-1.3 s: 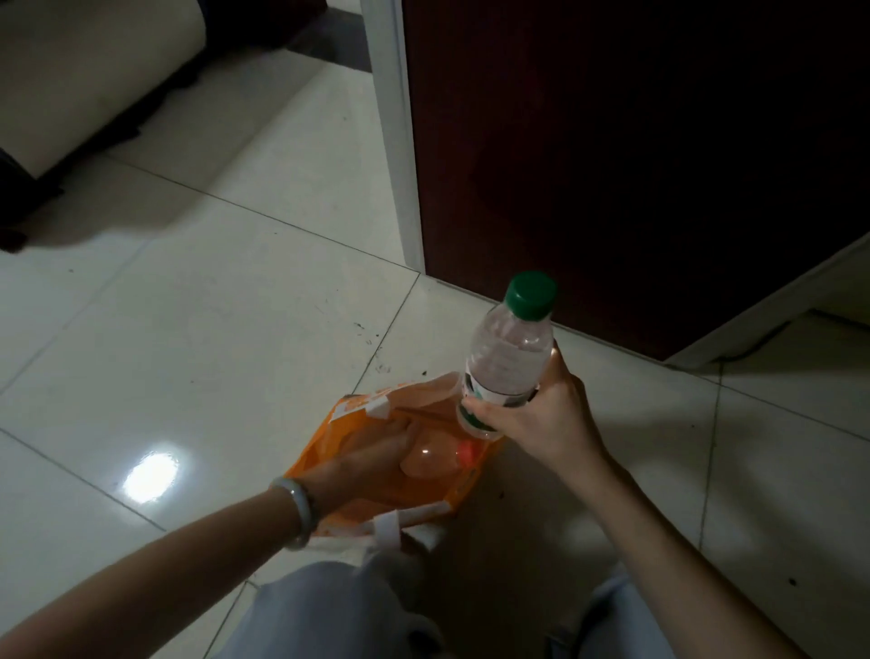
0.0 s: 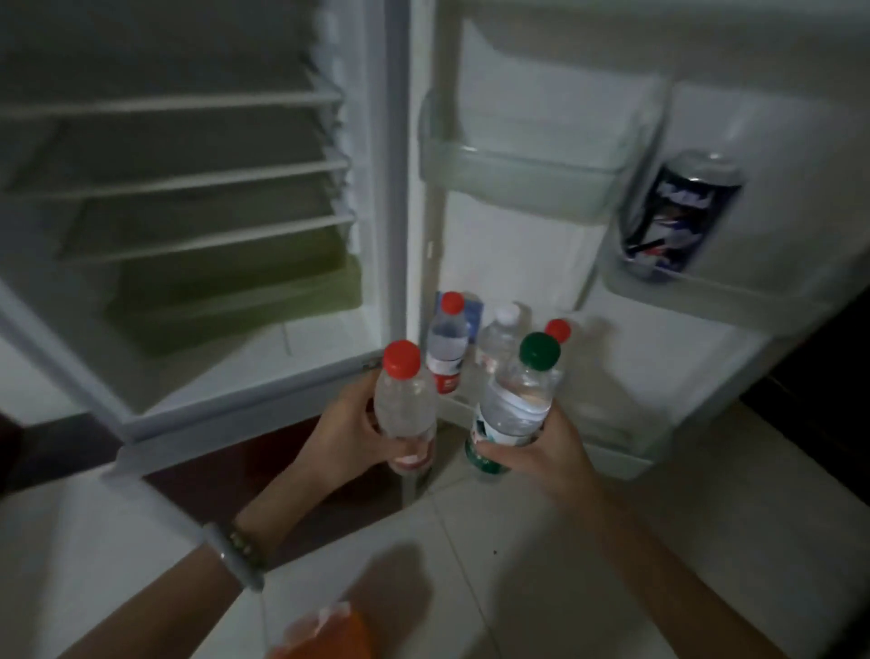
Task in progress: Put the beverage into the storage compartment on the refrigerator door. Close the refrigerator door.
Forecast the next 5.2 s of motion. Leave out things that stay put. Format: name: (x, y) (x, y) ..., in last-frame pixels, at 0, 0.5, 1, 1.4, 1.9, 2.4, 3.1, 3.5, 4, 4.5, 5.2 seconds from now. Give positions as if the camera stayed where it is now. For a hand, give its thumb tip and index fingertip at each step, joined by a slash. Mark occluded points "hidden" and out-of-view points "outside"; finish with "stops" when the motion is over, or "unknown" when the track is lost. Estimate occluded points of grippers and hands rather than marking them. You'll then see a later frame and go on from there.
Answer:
clear water bottle with green cap: (514, 405) (631, 395) (586, 411) (570, 415) (558, 400) (558, 400) (558, 400) (558, 400) hidden hidden hidden
clear water bottle with red cap and blue picture label: (405, 410) (553, 377) (541, 398) (528, 404) (524, 394) (510, 386) (510, 386) (510, 386) hidden hidden hidden
dark red upper refrigerator door with white lining: (612, 204) (612, 204) (612, 204) (612, 204) (612, 204) (612, 204) (602, 266) (591, 375) (238, 500) (153, 282) (130, 151)
left hand: (429, 449)/(412, 380) (625, 400)/(605, 352) (624, 406)/(607, 373) (613, 388)/(599, 382) (615, 409)/(603, 384) (639, 472)/(641, 438) (563, 572)/(585, 520) outside outside outside outside
right hand: (476, 450)/(499, 392) (635, 403)/(665, 376) (613, 401)/(641, 390) (603, 406)/(632, 393) (661, 418)/(687, 380) (704, 446)/(724, 405) (735, 626)/(785, 557) outside outside outside/(38, 581) (56, 410)/(1, 339)

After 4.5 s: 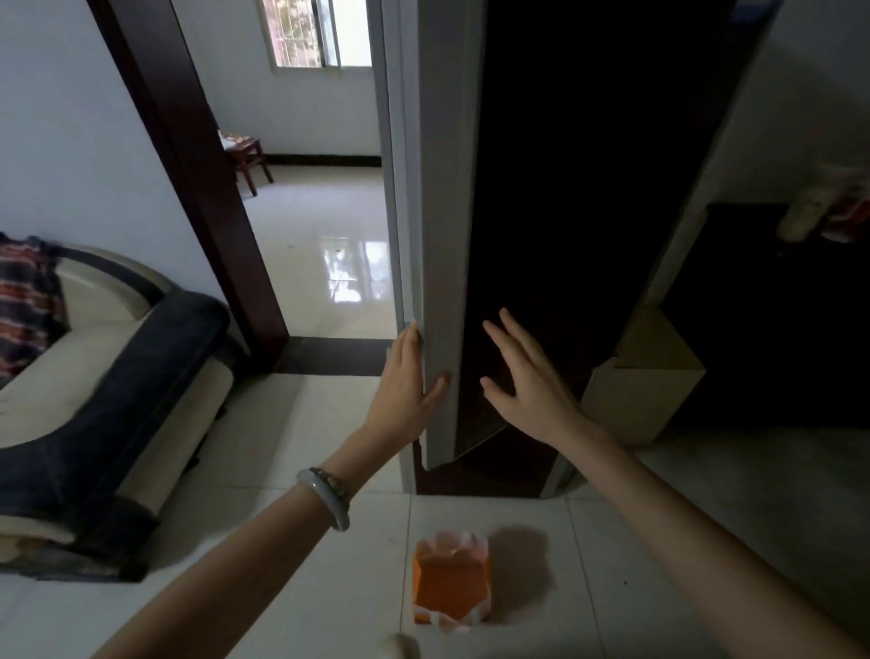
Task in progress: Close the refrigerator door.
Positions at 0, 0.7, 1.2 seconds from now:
dark red upper refrigerator door with white lining: (571, 190) (529, 137) (524, 152)
left hand: (450, 367)/(424, 317) (395, 273)/(367, 225) (393, 282)/(373, 226)
right hand: (481, 377)/(487, 318) (432, 277)/(426, 230) (428, 271)/(427, 227)

